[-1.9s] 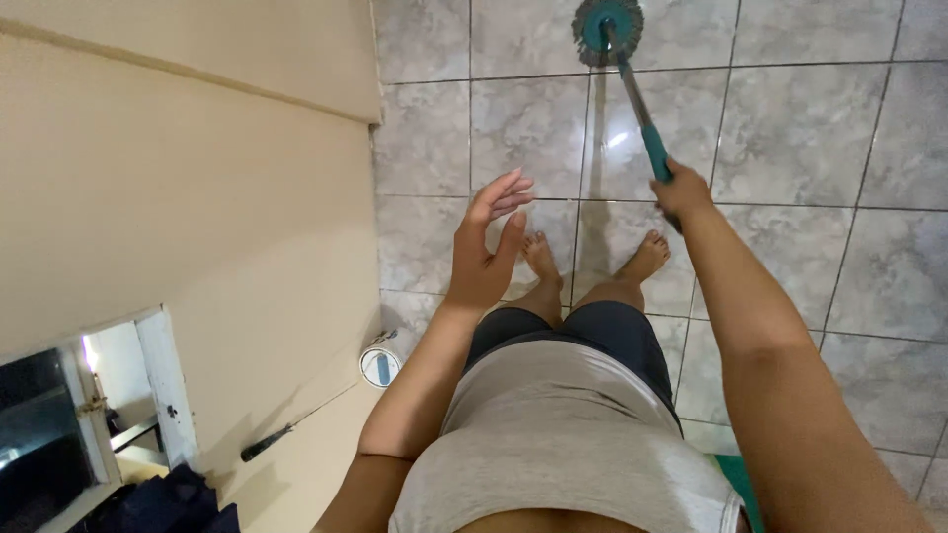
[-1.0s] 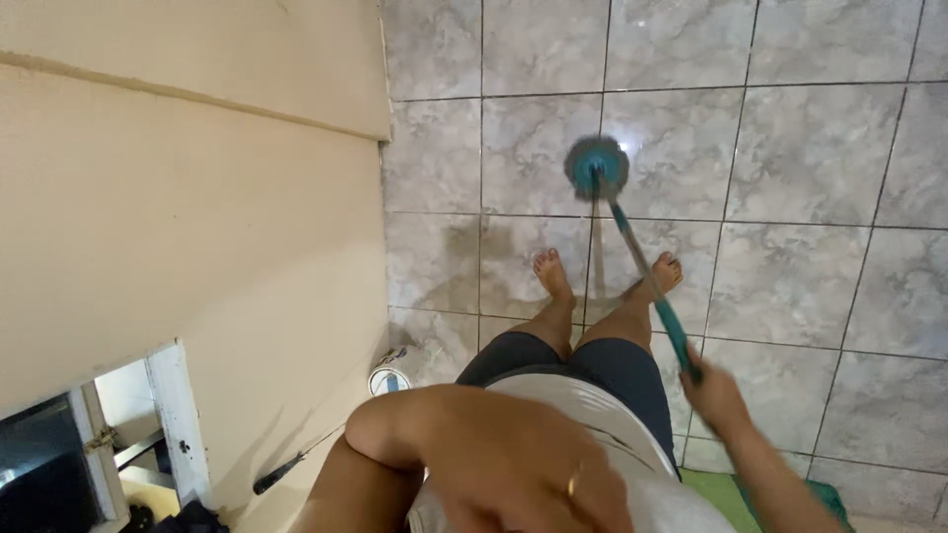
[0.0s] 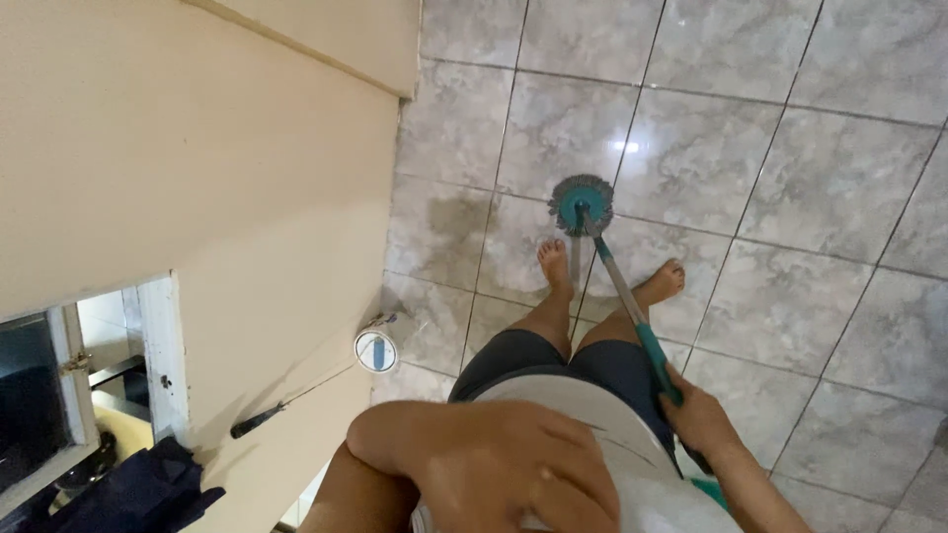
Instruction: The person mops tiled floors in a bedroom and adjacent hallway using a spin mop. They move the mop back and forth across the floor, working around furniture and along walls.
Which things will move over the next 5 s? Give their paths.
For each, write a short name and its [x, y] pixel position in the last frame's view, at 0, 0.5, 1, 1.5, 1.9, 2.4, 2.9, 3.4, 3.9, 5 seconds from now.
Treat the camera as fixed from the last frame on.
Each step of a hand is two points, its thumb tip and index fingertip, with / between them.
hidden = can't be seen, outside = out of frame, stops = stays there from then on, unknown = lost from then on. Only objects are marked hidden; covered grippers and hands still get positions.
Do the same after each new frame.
teal spin mop: [612, 268] [562, 105] [503, 192] [507, 183] [503, 86] [455, 241] [446, 21] [395, 166] [386, 197] [377, 320]
left hand: outside [535, 205]/[532, 208] [483, 295]/[478, 295] [494, 288]/[485, 280] [468, 199]/[465, 182] [437, 373]/[431, 355] [449, 117]/[443, 98] [380, 275]/[372, 255] [375, 309]/[368, 286] [361, 448]/[351, 427]
right hand: [659, 398]/[664, 366] [580, 198]/[591, 178] [474, 296]/[485, 294] [514, 237]/[509, 225] [623, 111]/[616, 78] [596, 92]/[583, 64] [563, 78]/outside [490, 81]/[494, 3] [388, 101]/[380, 31] [429, 250]/[421, 198]

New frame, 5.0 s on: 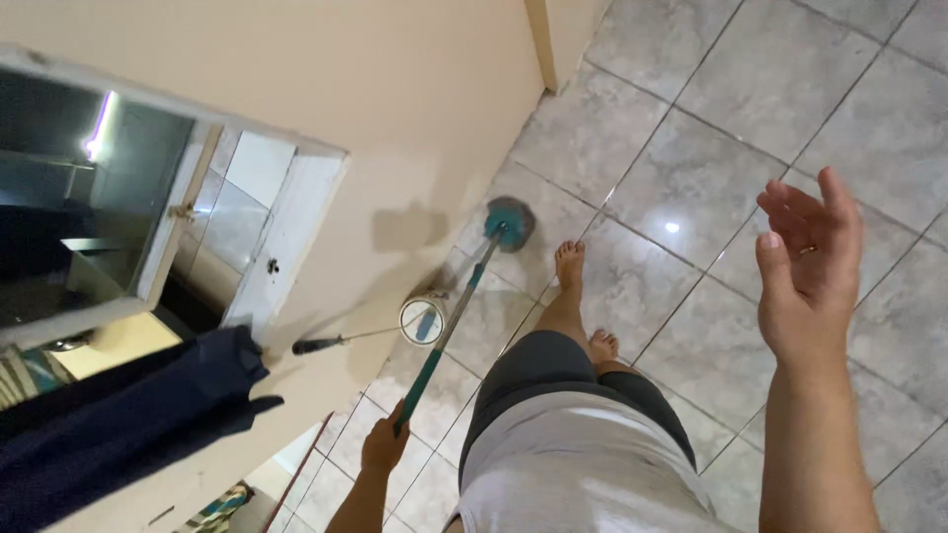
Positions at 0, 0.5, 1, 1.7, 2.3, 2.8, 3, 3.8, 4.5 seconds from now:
teal spin mop: [465, 296] [509, 211] [442, 302] [479, 233] [433, 348] [524, 247] [535, 239] [526, 350] [568, 354]
left hand: [408, 420]/[402, 393] [480, 284]/[473, 267] [390, 383]/[387, 368] [436, 292]/[439, 277] [354, 432]/[364, 406] [470, 301]/[478, 277] [486, 294]/[494, 272] [466, 424]/[473, 392] [503, 432]/[508, 406]
right hand: [769, 238]/[824, 180] [792, 437]/[849, 417] [638, 474]/[681, 463] outside [576, 513]/[617, 514] outside outside outside outside

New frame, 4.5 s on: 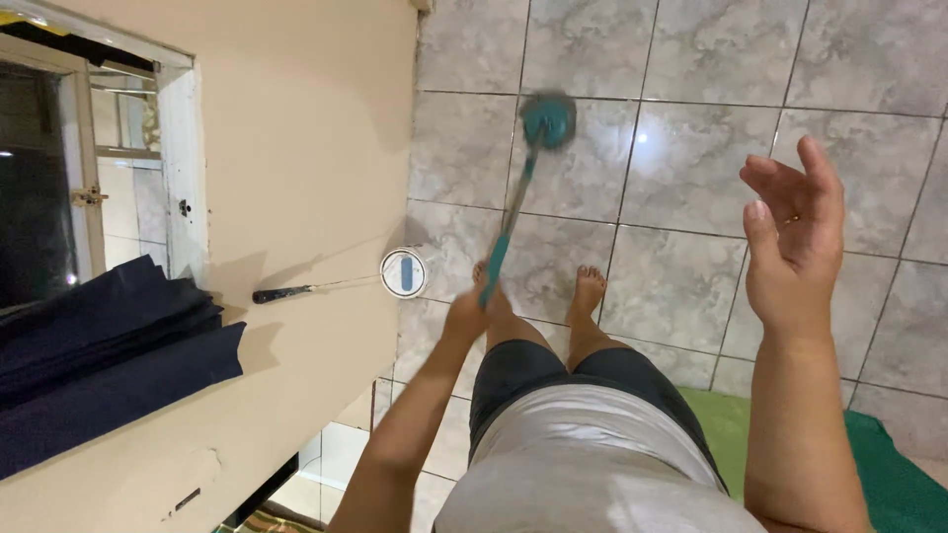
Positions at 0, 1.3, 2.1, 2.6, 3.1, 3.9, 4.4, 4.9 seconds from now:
teal spin mop: [518, 195] [561, 220] [650, 118] [620, 261] [696, 138] [694, 232] [739, 190] [705, 300]
left hand: [492, 298]/[489, 275] [510, 328]/[508, 318] [616, 201]/[614, 180] [561, 352]/[554, 322] [648, 221]/[643, 202] [695, 266]/[707, 246] [665, 206]/[687, 192] [700, 194]/[732, 158]
right hand: [759, 204]/[805, 148] [854, 254]/[913, 207] [826, 281]/[878, 239] [768, 311]/[792, 284] [668, 274]/[670, 260] [644, 304]/[661, 300] [685, 292]/[705, 278] [656, 405]/[672, 394]

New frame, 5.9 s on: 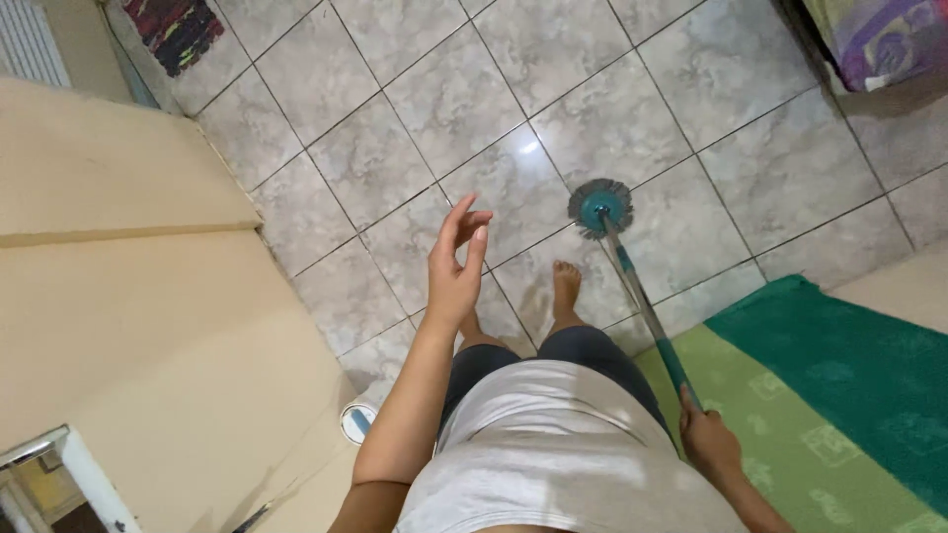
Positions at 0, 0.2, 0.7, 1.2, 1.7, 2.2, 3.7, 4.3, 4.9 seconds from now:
teal spin mop: [637, 290] [634, 245] [618, 137] [675, 271] [664, 80] [773, 185] [863, 154] [839, 19] [770, 193]
left hand: [481, 230]/[474, 198] [493, 234]/[476, 194] [518, 236]/[513, 196] [540, 219]/[542, 181] [552, 190]/[544, 152] [694, 132]/[693, 88] [794, 83]/[790, 46] [746, 115]/[743, 72] [699, 220]/[710, 179]
right hand: [682, 403]/[681, 378] [674, 341]/[670, 313] [647, 219]/[644, 203] [693, 379]/[699, 357] [694, 162]/[687, 147] [825, 305]/[818, 278] [917, 278]/[919, 246] [859, 122]/[859, 105] [713, 254]/[731, 248]

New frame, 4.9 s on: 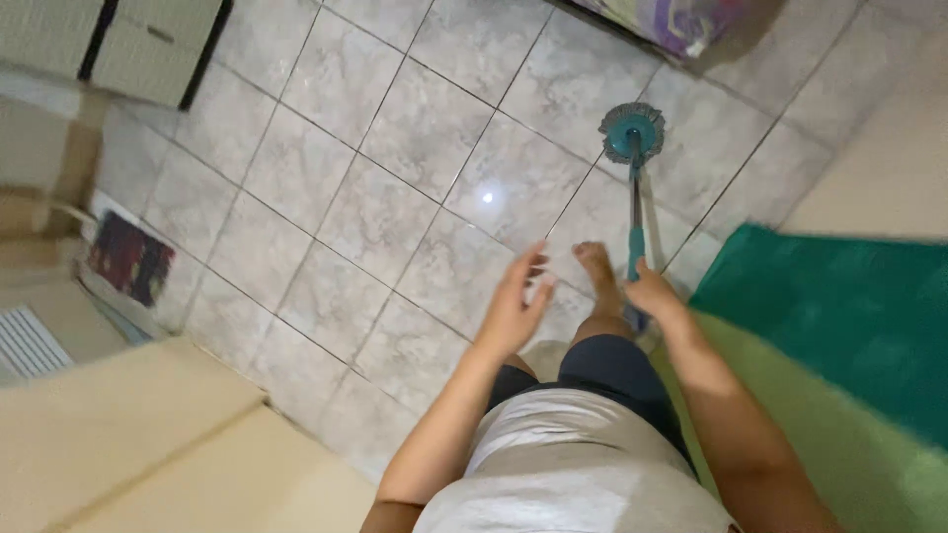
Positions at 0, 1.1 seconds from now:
teal spin mop: [635, 200] [592, 259]
left hand: [550, 282]/[542, 243] [534, 324]/[530, 299]
right hand: [615, 275]/[635, 256] [610, 446]/[622, 417]

